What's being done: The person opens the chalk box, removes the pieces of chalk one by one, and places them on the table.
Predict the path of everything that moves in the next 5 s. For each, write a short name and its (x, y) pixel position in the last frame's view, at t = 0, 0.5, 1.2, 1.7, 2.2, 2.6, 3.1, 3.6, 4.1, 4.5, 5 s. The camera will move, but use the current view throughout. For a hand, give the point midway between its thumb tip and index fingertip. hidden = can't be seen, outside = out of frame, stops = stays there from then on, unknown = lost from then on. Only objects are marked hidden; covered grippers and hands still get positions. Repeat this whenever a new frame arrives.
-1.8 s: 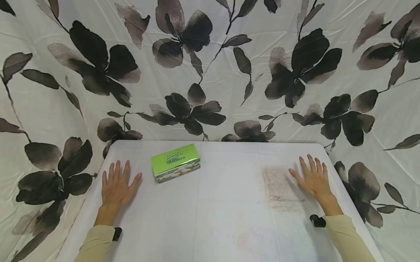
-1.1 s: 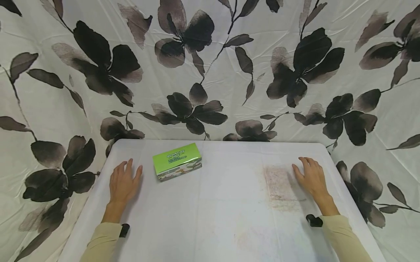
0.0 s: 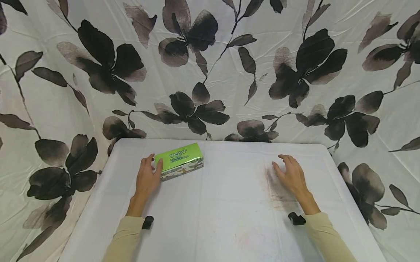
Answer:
green cardboard chalk box: (179, 162) (182, 162) (196, 160) (205, 160) (209, 160) (212, 161) (216, 165) (219, 169) (224, 175) (226, 179) (229, 183)
left hand: (153, 156) (156, 157) (172, 156) (183, 158) (186, 158) (189, 158) (193, 161) (197, 165) (200, 171) (203, 175) (205, 179)
right hand: (269, 159) (259, 158) (243, 155) (231, 153) (224, 152) (224, 153) (229, 158) (233, 163) (237, 170) (241, 175) (243, 178)

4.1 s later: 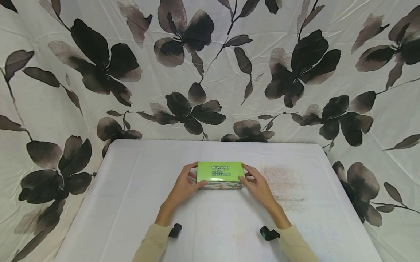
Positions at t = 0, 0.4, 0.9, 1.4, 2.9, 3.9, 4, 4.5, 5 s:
green cardboard chalk box: (220, 175) (223, 179) (226, 184) stops
left hand: (197, 171) (199, 176) (202, 180) stops
right hand: (234, 170) (238, 175) (240, 178) (223, 180) (221, 179) (242, 170) (243, 169) (241, 163) (239, 165)

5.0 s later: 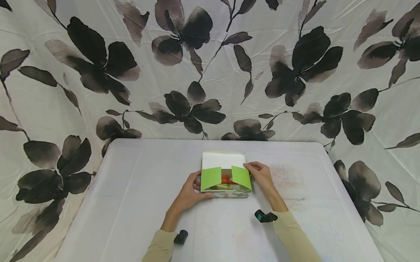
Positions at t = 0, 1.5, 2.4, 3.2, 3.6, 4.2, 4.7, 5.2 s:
left hand: (202, 181) (203, 182) (193, 182) (193, 190) (196, 191) (193, 182) (194, 172) (196, 174)
right hand: (239, 164) (234, 181) (249, 179) (246, 188) (244, 189) (246, 189) (240, 190) (235, 176)

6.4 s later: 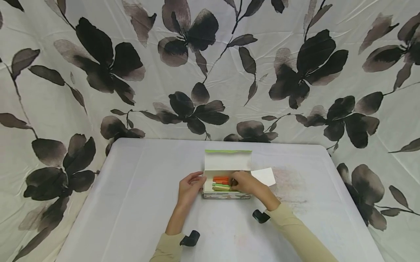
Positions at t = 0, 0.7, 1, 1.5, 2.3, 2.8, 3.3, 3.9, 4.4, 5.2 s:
pale yellow chalk stick: (224, 188) (225, 185) (230, 177) (256, 160) (280, 162) (281, 174) (280, 177) stops
right hand: (223, 187) (225, 186) (229, 181) (251, 167) (273, 165) (274, 176) (273, 180) (275, 172) (265, 162) (235, 173)

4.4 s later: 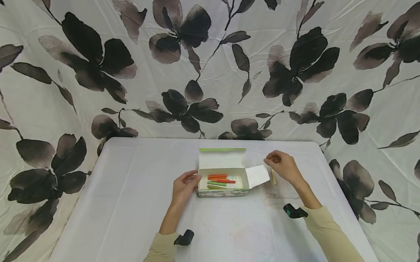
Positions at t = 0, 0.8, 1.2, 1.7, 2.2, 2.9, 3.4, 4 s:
red chalk stick: (226, 181) (226, 181) (226, 181) (226, 181) (225, 182) (228, 179) (234, 167) (254, 156)
right hand: (259, 159) (229, 171) (223, 179) (222, 181) (222, 179) (224, 179) (231, 171) (249, 161)

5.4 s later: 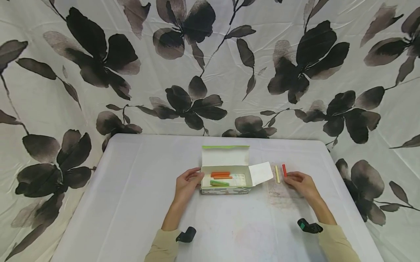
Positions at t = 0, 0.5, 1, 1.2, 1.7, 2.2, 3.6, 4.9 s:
light green chalk stick: (220, 183) (220, 183) (220, 183) (220, 183) (220, 183) (220, 183) (219, 183) (245, 159)
right hand: (277, 175) (280, 176) (280, 165) (277, 161) (259, 156) (238, 162) (216, 183) (241, 163)

